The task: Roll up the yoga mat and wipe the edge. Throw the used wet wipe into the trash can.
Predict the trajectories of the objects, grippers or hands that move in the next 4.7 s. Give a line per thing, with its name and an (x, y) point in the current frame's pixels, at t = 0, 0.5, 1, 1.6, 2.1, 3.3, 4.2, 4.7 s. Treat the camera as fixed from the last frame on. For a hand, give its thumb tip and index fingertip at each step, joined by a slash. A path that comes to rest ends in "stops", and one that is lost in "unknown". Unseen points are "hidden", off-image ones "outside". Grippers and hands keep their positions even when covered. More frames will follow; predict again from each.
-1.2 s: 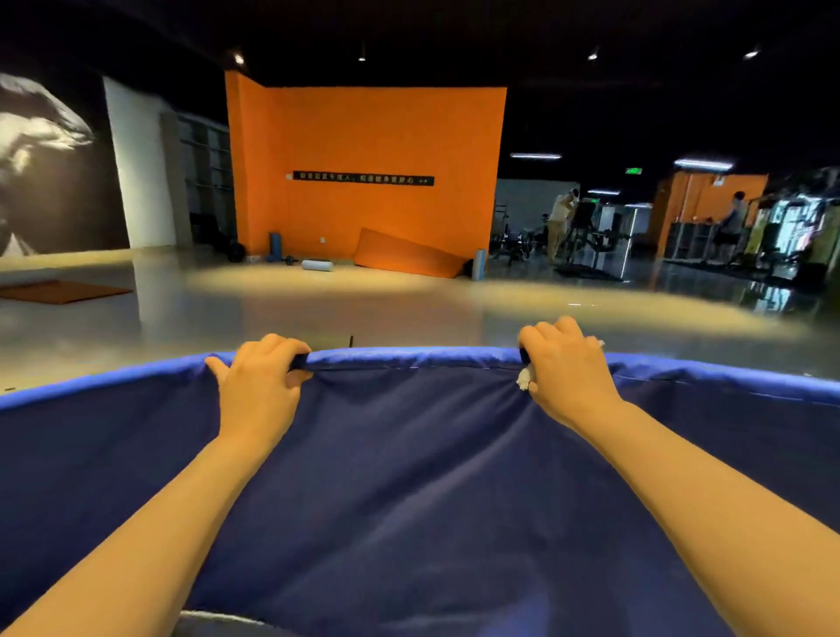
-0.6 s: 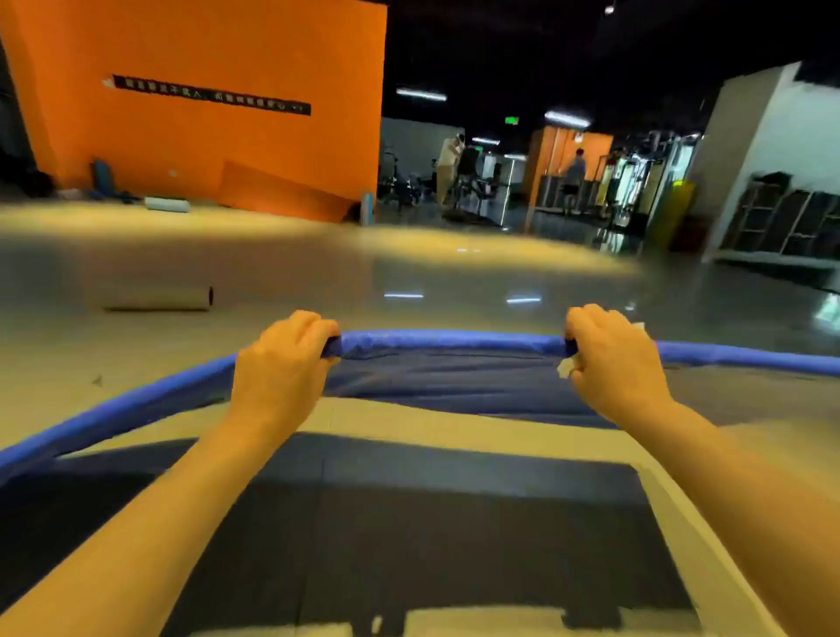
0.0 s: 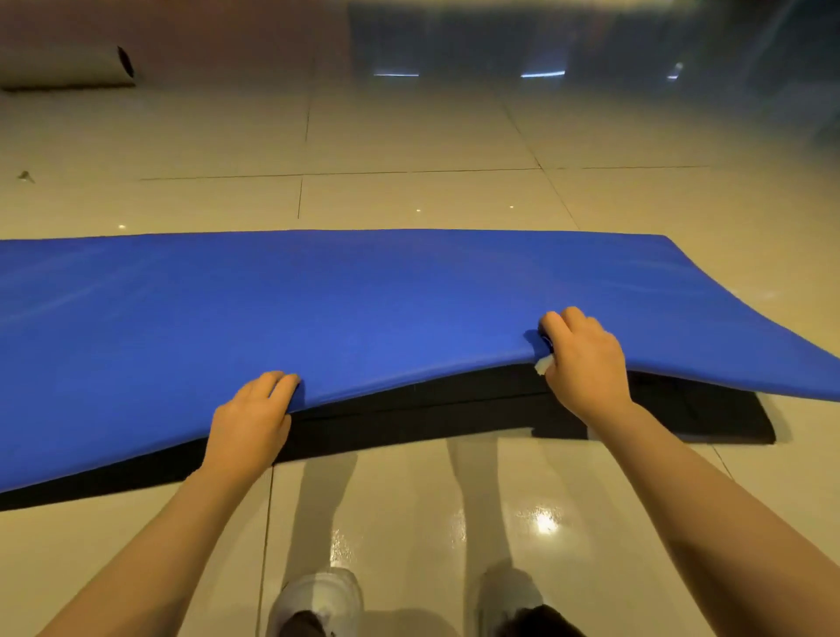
blue yoga mat: (381, 315) (392, 347) (403, 366) (386, 366) (384, 385) (633, 420) stops
white wet wipe: (543, 365) (586, 451) (611, 475) (511, 489) (493, 547) (289, 539) outside outside
left hand: (268, 432)/(286, 394) (310, 501)/(339, 465) (338, 522)/(357, 495) (355, 477)/(366, 462) (341, 583)/(358, 552) outside unknown
right hand: (560, 358)/(554, 337) (588, 442)/(581, 419) (623, 475)/(613, 445) (526, 489)/(509, 453) (516, 585)/(496, 534) (276, 541)/(289, 532) outside outside

